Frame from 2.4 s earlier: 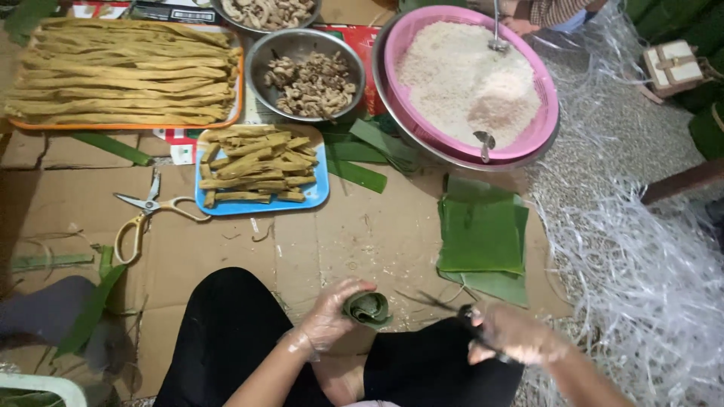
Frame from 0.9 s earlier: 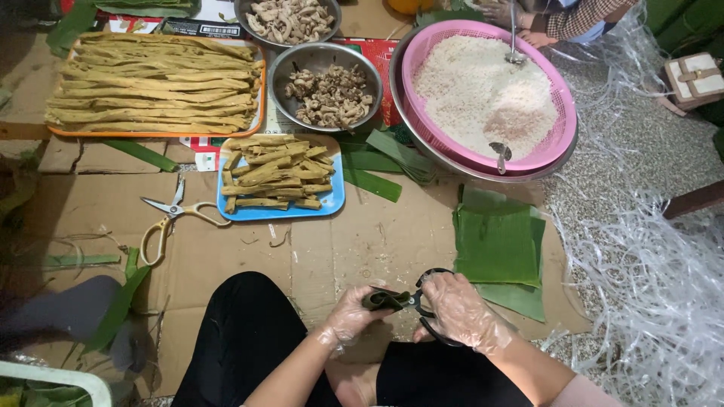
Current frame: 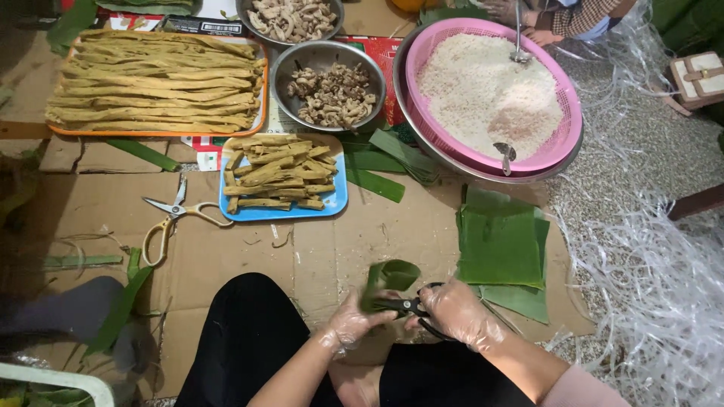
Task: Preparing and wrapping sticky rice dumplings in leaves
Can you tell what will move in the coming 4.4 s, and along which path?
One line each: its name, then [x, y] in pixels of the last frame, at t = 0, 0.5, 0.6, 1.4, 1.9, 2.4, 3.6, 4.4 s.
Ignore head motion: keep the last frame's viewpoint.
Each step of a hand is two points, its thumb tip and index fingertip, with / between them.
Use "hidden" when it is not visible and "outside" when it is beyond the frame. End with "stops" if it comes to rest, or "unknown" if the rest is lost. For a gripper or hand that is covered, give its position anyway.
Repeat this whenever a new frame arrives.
black scissors: [412, 306] [414, 283] stops
left hand: [393, 319]/[397, 302] [386, 319]/[385, 293] [390, 323]/[379, 281] [385, 326]/[379, 285] [380, 327]/[384, 291] [377, 313]/[384, 298] [374, 314]/[360, 289] [370, 314]/[362, 284]
right hand: [408, 328]/[432, 304] [426, 294]/[422, 288] [404, 296]/[399, 274] [391, 334]/[385, 290] [389, 321]/[383, 296] [385, 309]/[378, 296] [380, 302]/[372, 289] [379, 297]/[376, 287]

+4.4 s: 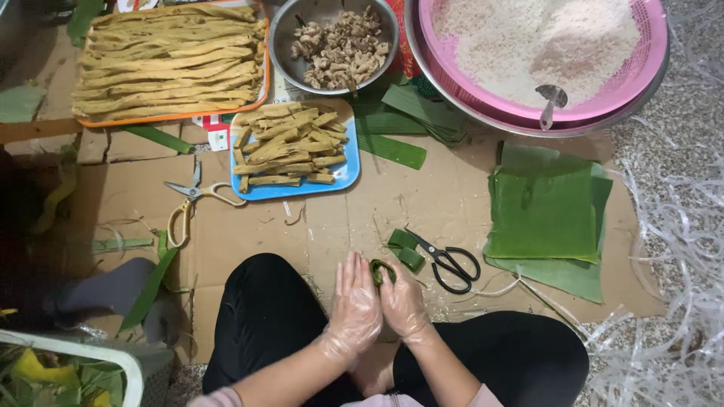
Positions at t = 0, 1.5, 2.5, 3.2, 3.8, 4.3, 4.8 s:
leaf-wrapped sticky rice roll: [381, 276] [381, 285] [377, 284] [374, 289] [368, 283] [388, 290] [391, 290]
stack of narrow leaf strips: [425, 113] [425, 113] [425, 113] [425, 113] [425, 113] [425, 113] [390, 149]
left hand: [376, 292]/[366, 260] [375, 287]/[373, 266] [376, 293]/[371, 263] [376, 293]/[376, 274] [368, 291]/[370, 265] [388, 293]/[393, 273] [382, 293]/[397, 281]
right hand: [384, 275]/[384, 263] [394, 287]/[383, 275] [380, 288]/[374, 269] [374, 286]/[363, 278] [390, 302]/[363, 273] [399, 180]/[395, 164] [399, 169]/[408, 144]

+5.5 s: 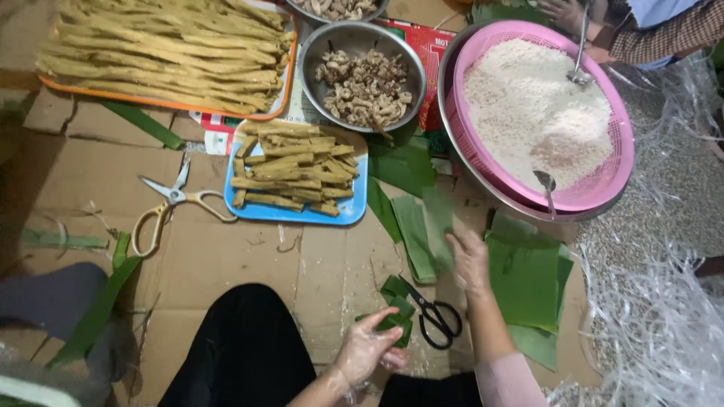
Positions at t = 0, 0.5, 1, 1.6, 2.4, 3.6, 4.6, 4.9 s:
narrow banana leaf strip: [441, 226] [416, 347] [419, 354] [407, 357] [403, 343] [409, 331] [391, 326] [396, 325]
left hand: [399, 337]/[396, 308] [405, 342]/[406, 310] [402, 347]/[403, 316] [395, 333]/[397, 313] [398, 359]/[382, 298] [400, 354]/[407, 311] [399, 342]/[387, 306] [405, 341]/[394, 303]
right hand: [447, 240]/[447, 234] [407, 359]/[407, 323] [408, 362]/[402, 330] [405, 367]/[397, 329] [432, 354]/[395, 320] [419, 356]/[418, 351] [416, 240]/[429, 237] [430, 229]/[430, 234]

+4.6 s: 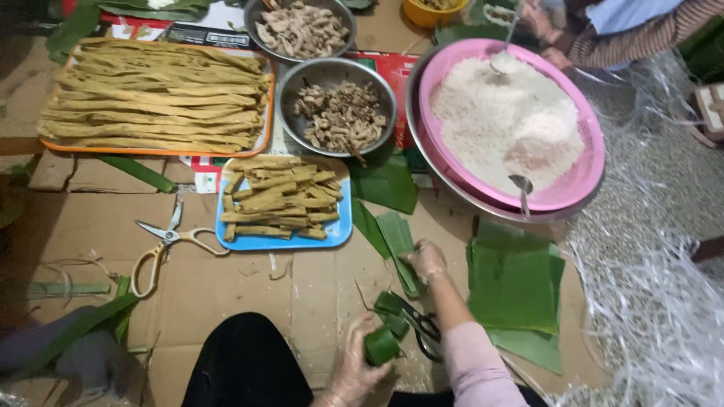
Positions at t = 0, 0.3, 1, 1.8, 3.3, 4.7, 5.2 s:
narrow banana leaf strip: hidden [404, 247] [389, 368] [387, 373] [387, 363] [391, 346] [395, 344]
left hand: [391, 363]/[375, 327] [398, 360]/[382, 323] [388, 356]/[388, 332] [399, 359]/[391, 335] [391, 352]/[386, 333] [399, 368]/[396, 333] [397, 365]/[396, 332]
right hand: [402, 258]/[416, 254] [415, 245]/[416, 250] [405, 372]/[394, 354] [393, 364]/[394, 338] [373, 366]/[390, 333] [413, 358]/[407, 361] [418, 359]/[414, 361]

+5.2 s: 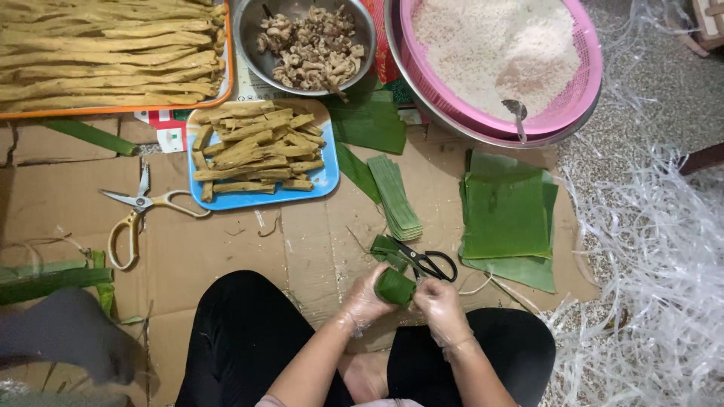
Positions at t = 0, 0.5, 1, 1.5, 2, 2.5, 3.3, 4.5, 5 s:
leaf-wrapped sticky rice roll: [395, 287] [392, 294] [377, 289] [375, 290] [386, 290] [407, 304] [405, 271] [416, 262] [403, 243]
narrow banana leaf strip: [395, 287] [392, 294] [377, 289] [375, 290] [386, 290] [409, 304] [405, 271] [416, 262] [405, 242]
translucent plastic tying string: hidden hidden hidden hidden [483, 245] [392, 288] [420, 294] [418, 278] [406, 260]
left hand: [399, 306]/[395, 276] [397, 319]/[396, 269] [407, 327]/[355, 256] [397, 295]/[358, 258] [401, 299]/[369, 258] [411, 302]/[378, 263] [410, 281]/[399, 252] [429, 272]/[414, 252] [414, 259]/[400, 239]
right hand: [419, 298]/[415, 300] [371, 321]/[379, 270] [382, 270]/[371, 260] [441, 277]/[427, 281] [502, 247]/[494, 242] [407, 282]/[392, 285] [445, 328]/[434, 310] [424, 258]/[422, 249] [422, 261]/[420, 252]

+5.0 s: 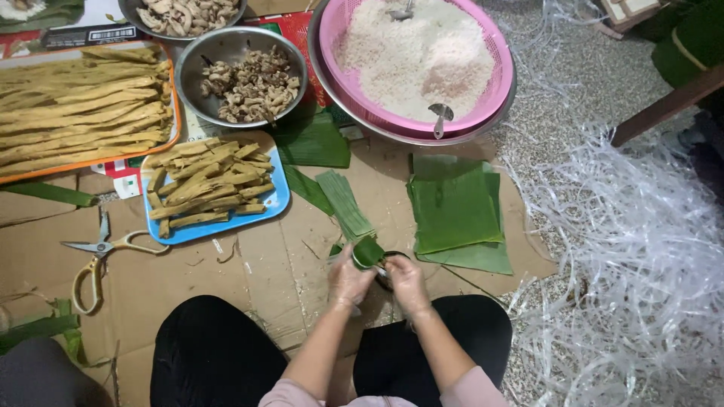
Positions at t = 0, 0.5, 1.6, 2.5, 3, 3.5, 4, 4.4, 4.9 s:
leaf-wrapped sticky rice roll: [366, 253] [378, 277] [370, 263] [387, 285] [388, 284] [383, 272] [378, 260] [375, 257] [371, 240]
narrow banana leaf strip: [368, 252] [378, 277] [370, 263] [394, 287] [390, 284] [383, 272] [378, 260] [376, 255] [372, 237]
translucent plastic tying string: [372, 269] [376, 291] [391, 281] [379, 291] [377, 286] [376, 285] [372, 271] [370, 269] [369, 250]
left hand: [378, 267]/[363, 249] [382, 291]/[371, 256] [380, 276]/[362, 247] [382, 274]/[382, 278] [391, 296]/[377, 275] [387, 287]/[374, 264] [380, 273]/[371, 254] [383, 269]/[370, 255] [377, 256]/[360, 241]
right hand: [388, 268]/[385, 260] [383, 241]/[380, 239] [410, 298]/[409, 291] [368, 292]/[377, 286] [379, 262]/[380, 265] [393, 254]/[386, 255] [395, 251]/[383, 267] [397, 255]/[387, 271] [380, 262]/[382, 262]

